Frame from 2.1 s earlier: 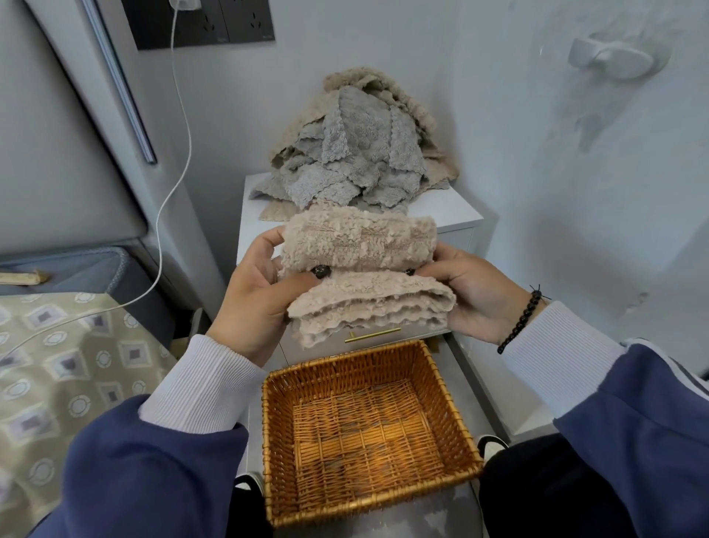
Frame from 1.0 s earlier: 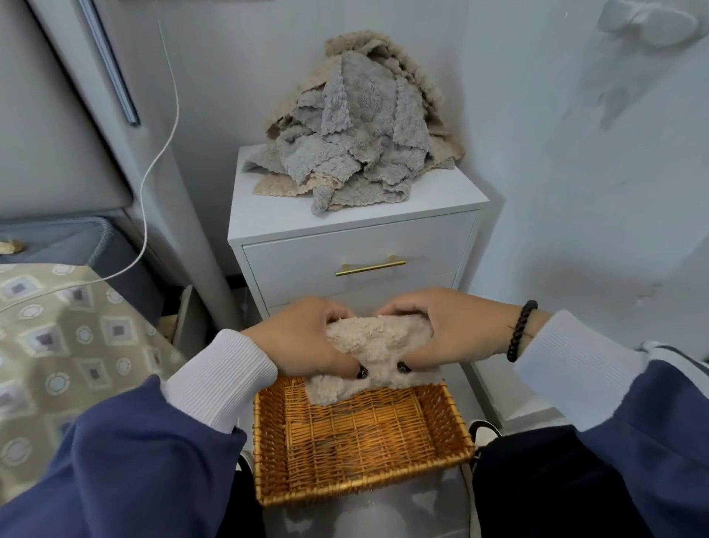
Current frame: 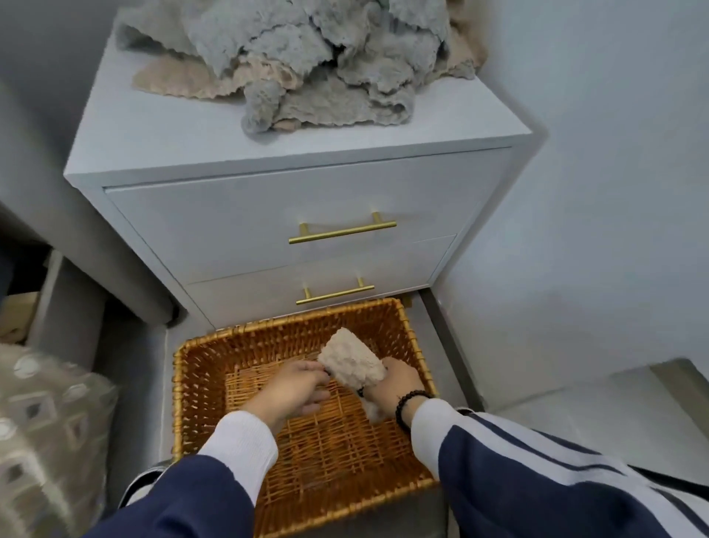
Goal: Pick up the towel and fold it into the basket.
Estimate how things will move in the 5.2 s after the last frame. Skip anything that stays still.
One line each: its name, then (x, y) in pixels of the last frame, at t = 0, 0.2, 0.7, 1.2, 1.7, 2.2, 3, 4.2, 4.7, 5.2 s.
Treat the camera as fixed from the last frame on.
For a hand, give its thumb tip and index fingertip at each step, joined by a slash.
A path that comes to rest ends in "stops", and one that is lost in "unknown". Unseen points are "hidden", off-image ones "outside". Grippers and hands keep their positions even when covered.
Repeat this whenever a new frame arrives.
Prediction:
beige textured towel: (353, 362) (357, 354) (373, 353) (390, 361) (386, 358) (384, 366) stops
gray textured towel: (371, 17) (371, 17) (371, 17) (371, 17) (371, 17) (371, 17) (371, 17) outside (416, 43) (336, 266)
left hand: (327, 377)/(331, 369) (348, 355)/(342, 351) (365, 336)/(362, 343) (381, 327)/(381, 335) (377, 340)/(366, 343) (365, 318)/(368, 322) (240, 227)/(247, 213) outside (202, 26)/(279, 76) (340, 182)/(353, 175)
right hand: (362, 386)/(368, 381) (362, 375)/(364, 373) (369, 371)/(373, 358) (382, 397)/(383, 410) (380, 387)/(367, 408) (400, 333)/(387, 346) (391, 203)/(376, 210) outside unknown

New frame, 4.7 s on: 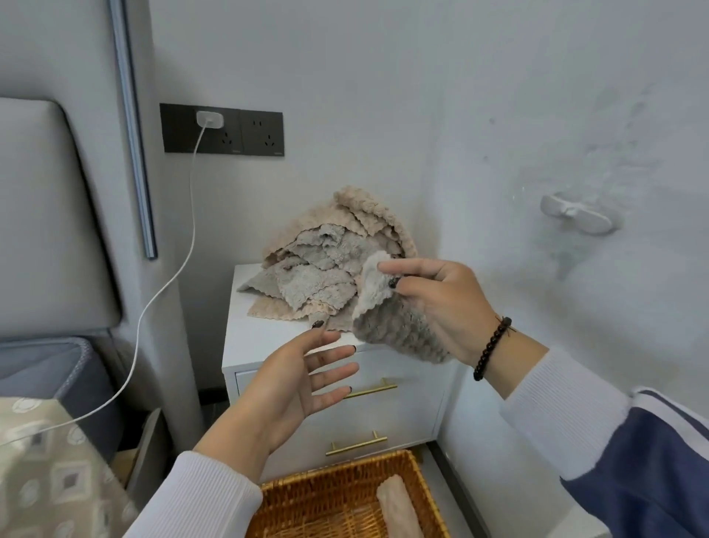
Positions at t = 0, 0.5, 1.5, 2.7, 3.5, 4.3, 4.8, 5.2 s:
gray textured towel: (393, 313) (366, 415) (427, 436) (351, 460) (378, 372) (379, 377) (370, 386) (361, 401)
left hand: (323, 327)/(343, 334) (367, 373)/(372, 370) (359, 396)/(375, 408) (298, 415)/(303, 405) (264, 371)/(261, 385) (253, 357)/(253, 357) (268, 375)/(272, 372) (244, 382)/(264, 377)
right hand: (393, 290)/(378, 272) (403, 386)/(378, 365) (436, 372)/(453, 380) (418, 403)/(408, 402) (475, 349)/(469, 336) (495, 340)/(503, 334) (469, 351)/(458, 348) (448, 342)/(451, 345)

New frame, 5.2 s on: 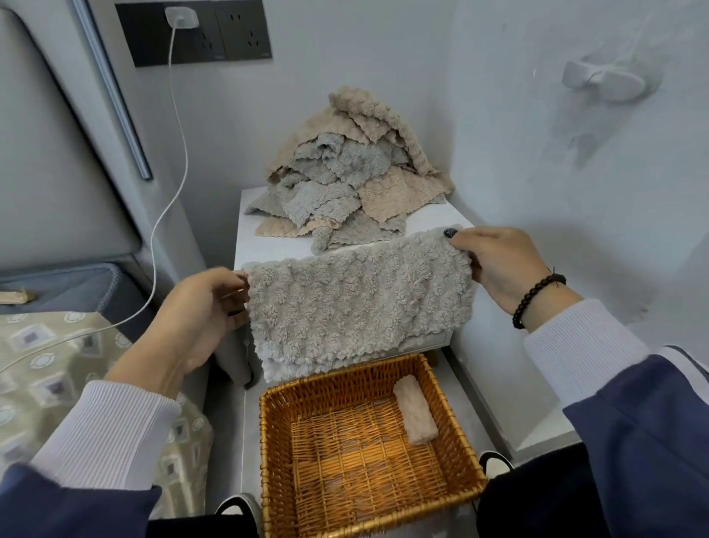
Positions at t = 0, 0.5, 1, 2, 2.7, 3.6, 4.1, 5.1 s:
gray textured towel: (359, 302) (352, 277) (351, 273) (349, 285) (366, 290) (365, 310) (366, 330) (337, 310)
left hand: (243, 285)/(261, 280) (246, 254)/(248, 263) (242, 247)/(247, 253) (259, 270)/(258, 239) (275, 296)/(301, 267) (280, 282)/(292, 285) (315, 285)/(332, 297) (296, 269)/(315, 271)
right hand: (444, 241)/(447, 244) (454, 238)/(451, 241) (455, 240)/(455, 225) (443, 261)/(438, 261) (449, 241)/(435, 242) (448, 247)/(452, 258) (387, 269)/(394, 259) (343, 272)/(358, 277)

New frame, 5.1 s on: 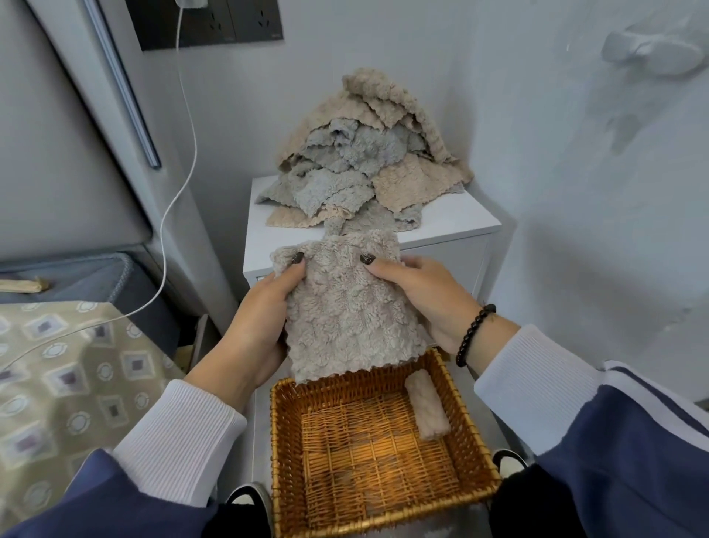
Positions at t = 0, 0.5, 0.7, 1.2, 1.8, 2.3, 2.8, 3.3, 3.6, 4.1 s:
gray textured towel: (349, 305) (371, 333) (380, 353) (364, 294) (376, 298) (391, 284) (402, 325) (423, 417) (445, 414) (436, 435)
left hand: (306, 262)/(326, 264) (341, 292)/(342, 289) (355, 321)/(362, 319) (335, 286)/(344, 279) (350, 295)/(358, 278) (340, 306)/(367, 263) (376, 321)/(375, 308) (401, 420)/(418, 373) (429, 408)/(430, 360) (431, 435)/(437, 418)
right hand: (356, 266)/(371, 271) (367, 292)/(369, 274) (371, 304)/(372, 290) (392, 287)/(378, 283) (407, 294)/(388, 279) (439, 301)/(406, 265) (437, 277)/(417, 305) (433, 452)/(424, 414) (443, 444)/(436, 413) (431, 456)/(438, 450)

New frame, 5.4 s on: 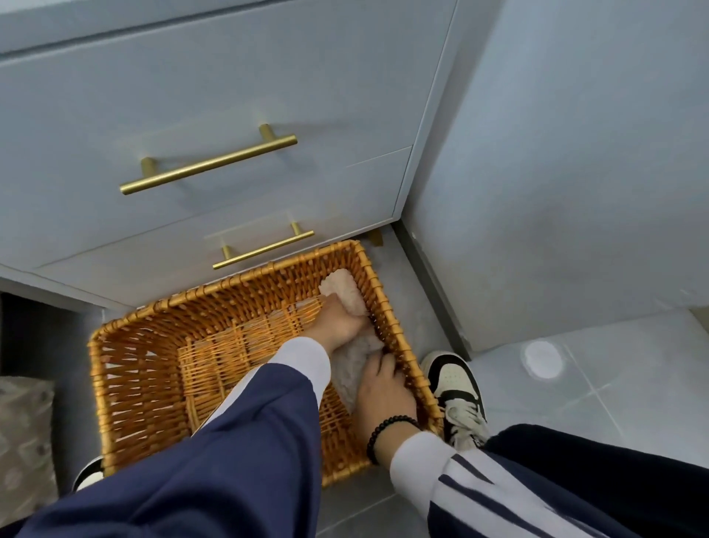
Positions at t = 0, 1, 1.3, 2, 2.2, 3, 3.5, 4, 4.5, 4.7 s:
beige textured towel: (345, 292) (345, 292) (345, 292) (345, 292) (345, 292) (360, 299) (349, 306) stops
gray textured towel: (354, 366) (378, 356) (375, 354) (397, 393) (379, 365) (387, 348) (372, 368) stops
left hand: (376, 317)/(353, 301) (355, 306)/(327, 289) (367, 318)/(333, 314) (360, 319)/(364, 336) (359, 297)/(350, 316) (360, 277)/(351, 282) (321, 268)/(309, 275) (234, 232)/(234, 238) unknown
right hand: (365, 388)/(379, 349) (338, 387)/(337, 367) (354, 367)/(368, 336) (354, 354)/(362, 331) (328, 389)/(328, 373) (365, 387)/(359, 381) (368, 356)/(357, 334) (342, 297)/(326, 270) (203, 347)/(184, 303) (188, 304)/(177, 255)

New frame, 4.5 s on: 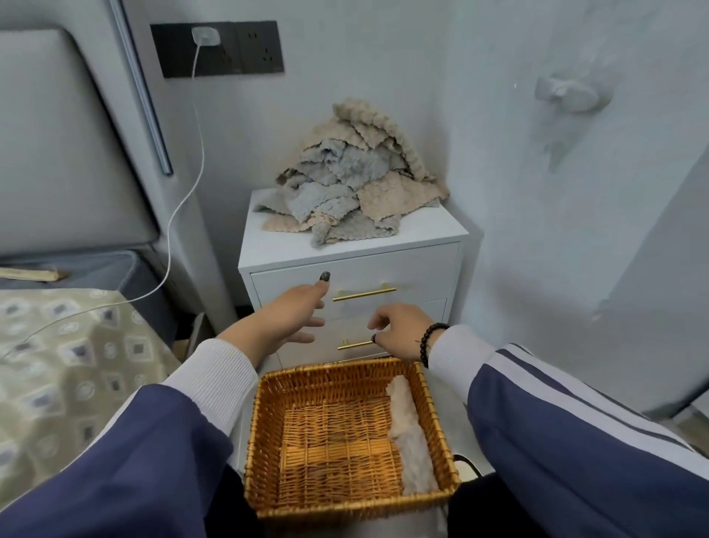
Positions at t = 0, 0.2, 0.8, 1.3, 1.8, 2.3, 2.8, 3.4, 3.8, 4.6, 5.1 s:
beige textured towel: (374, 124) (374, 124) (374, 124) (362, 114) (365, 117) (359, 116) (351, 177) (334, 350) (367, 360) (356, 314) (392, 287)
left hand: (328, 280)/(323, 289) (327, 274)/(325, 283) (295, 213)/(310, 221) (295, 187)/(314, 193) (284, 190)/(308, 197) (280, 194)/(305, 204) (293, 221)/(306, 230) (323, 286)/(317, 263) (333, 318)/(338, 315) (334, 274)/(328, 265) (320, 265)/(325, 268)
right hand: (377, 333)/(369, 324) (377, 319)/(371, 310) (380, 214)/(372, 211) (346, 147)/(351, 143) (347, 152)/(361, 129) (338, 157)/(340, 126) (337, 203)/(340, 161) (332, 258)/(318, 236) (363, 280)/(361, 270) (360, 270)/(361, 264) (442, 231)/(429, 242)

